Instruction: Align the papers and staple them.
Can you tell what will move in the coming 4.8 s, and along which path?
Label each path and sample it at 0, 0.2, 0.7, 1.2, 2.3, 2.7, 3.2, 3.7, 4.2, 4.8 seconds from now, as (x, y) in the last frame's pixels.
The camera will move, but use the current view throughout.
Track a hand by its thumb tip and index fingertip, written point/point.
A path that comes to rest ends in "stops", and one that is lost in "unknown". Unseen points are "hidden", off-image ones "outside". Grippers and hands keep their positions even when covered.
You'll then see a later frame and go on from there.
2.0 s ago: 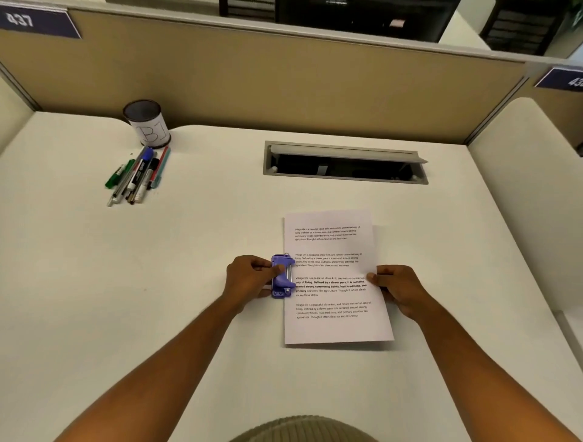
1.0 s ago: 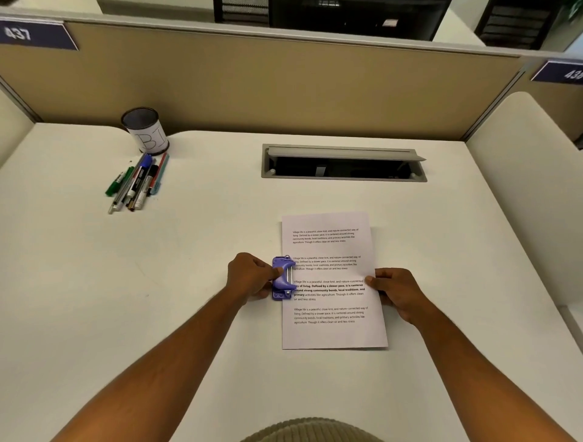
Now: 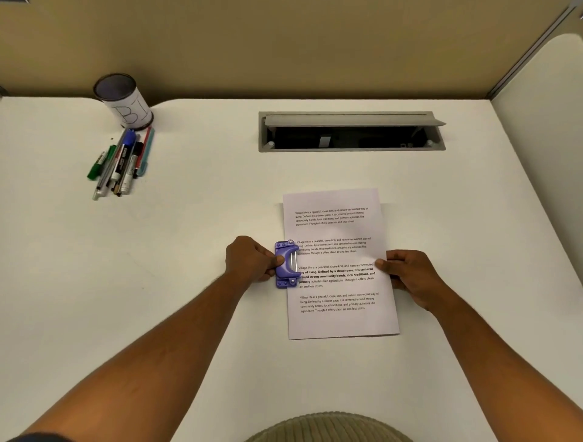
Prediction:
stack of printed white papers: (338, 262) (338, 261) (338, 262) (339, 263) (357, 260) (375, 262) (398, 233) (413, 240) (425, 235) (423, 232)
left hand: (283, 260)/(273, 264) (283, 261)/(272, 265) (284, 263)/(272, 267) (283, 260)/(274, 270) (289, 259)/(275, 266) (287, 251)/(279, 249) (347, 235)/(344, 226) (360, 235)/(355, 224) (365, 237)/(370, 228) (368, 240)/(362, 223)
right hand: (375, 263)/(373, 262) (375, 263)/(373, 261) (375, 263)/(374, 260) (375, 264)/(374, 261) (394, 264)/(393, 261) (415, 267)/(414, 265) (444, 239)/(443, 235) (438, 246)/(456, 230) (446, 239)/(468, 223) (447, 242)/(457, 233)

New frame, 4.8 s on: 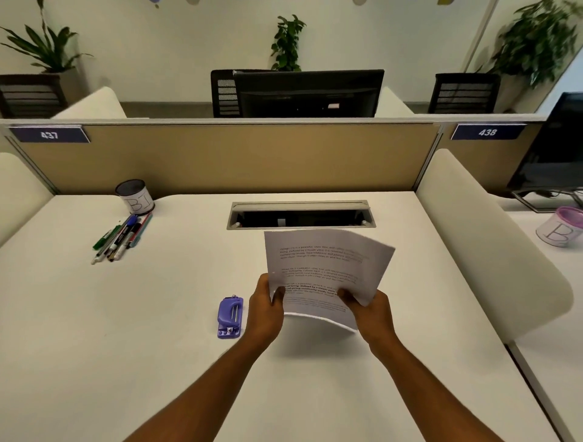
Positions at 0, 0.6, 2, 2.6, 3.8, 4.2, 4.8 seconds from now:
stack of printed white papers: (322, 281) (331, 258) (324, 281) (321, 286) (325, 269) (326, 281) (356, 279)
left hand: (281, 287)/(277, 274) (270, 291)/(262, 283) (271, 286)/(260, 278) (265, 292)/(261, 285) (270, 268)/(281, 264) (276, 287)/(283, 285) (315, 280)/(315, 283)
right hand: (340, 288)/(347, 281) (330, 290)/(338, 272) (363, 292)/(375, 282) (360, 294)/(371, 284) (360, 274)/(360, 270) (360, 300)/(357, 294) (395, 291)/(400, 282)

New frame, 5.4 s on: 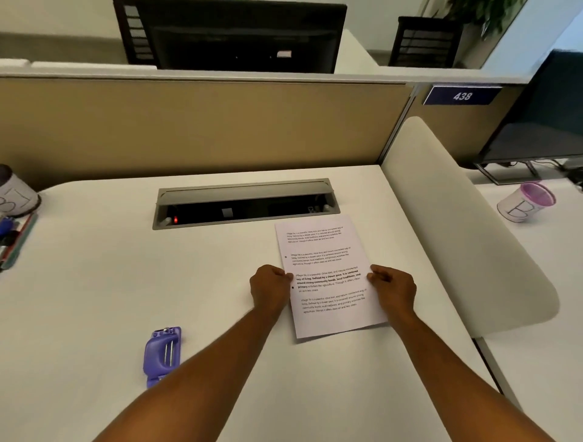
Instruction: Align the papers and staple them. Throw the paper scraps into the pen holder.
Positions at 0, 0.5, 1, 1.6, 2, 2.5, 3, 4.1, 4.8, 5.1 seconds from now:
purple hole punch: (162, 356) (162, 356) (162, 356) (162, 356) (162, 356) (162, 356) (162, 355) (169, 345) (241, 324) (235, 328)
left hand: (290, 275)/(285, 276) (278, 270)/(278, 269) (275, 275)/(272, 271) (231, 315)/(221, 296) (144, 369)/(133, 344) (84, 379)/(63, 345) (77, 372)/(65, 334) stops
right hand: (370, 276)/(373, 268) (368, 267)/(367, 266) (368, 268)/(372, 283) (326, 311)/(339, 294) (258, 352)/(268, 331) (150, 360)/(185, 328) (144, 348)/(168, 325) (162, 334)/(176, 328) (234, 309)/(249, 312) (220, 317)/(247, 309)

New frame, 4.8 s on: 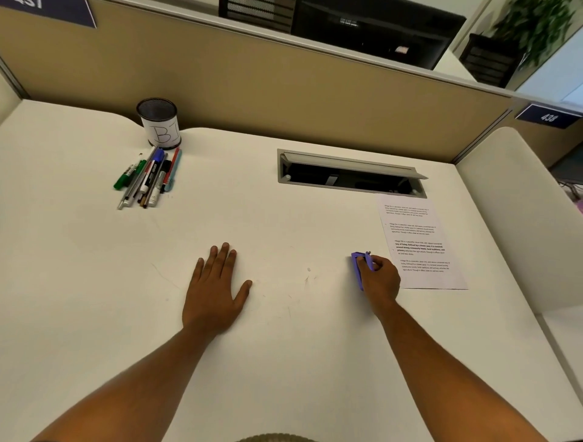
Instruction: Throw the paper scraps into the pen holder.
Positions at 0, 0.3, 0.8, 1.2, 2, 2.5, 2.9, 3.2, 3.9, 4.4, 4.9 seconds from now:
tiny paper scraps: (308, 270) (308, 270) (308, 270) (309, 269) (308, 269) (313, 282) (318, 293) (317, 291) (300, 271) (249, 222) (193, 138)
left hand: (244, 281)/(230, 251) (244, 281)/(230, 251) (244, 281)/(230, 251) (244, 281)/(229, 252) (245, 281)/(230, 251) (245, 281)/(230, 251) (245, 281)/(230, 252) (245, 281)/(230, 252) (185, 268)/(164, 244) (146, 235)/(119, 213) (136, 229)/(108, 206)
right hand: (362, 256)/(368, 262) (350, 261)/(366, 259) (315, 273)/(315, 266) (314, 271)/(312, 268) (317, 271)/(312, 270) (318, 276)/(314, 275) (332, 287)/(328, 290) (322, 291)/(324, 288) (302, 278)/(297, 269) (251, 227)/(245, 220) (195, 141)/(186, 134)

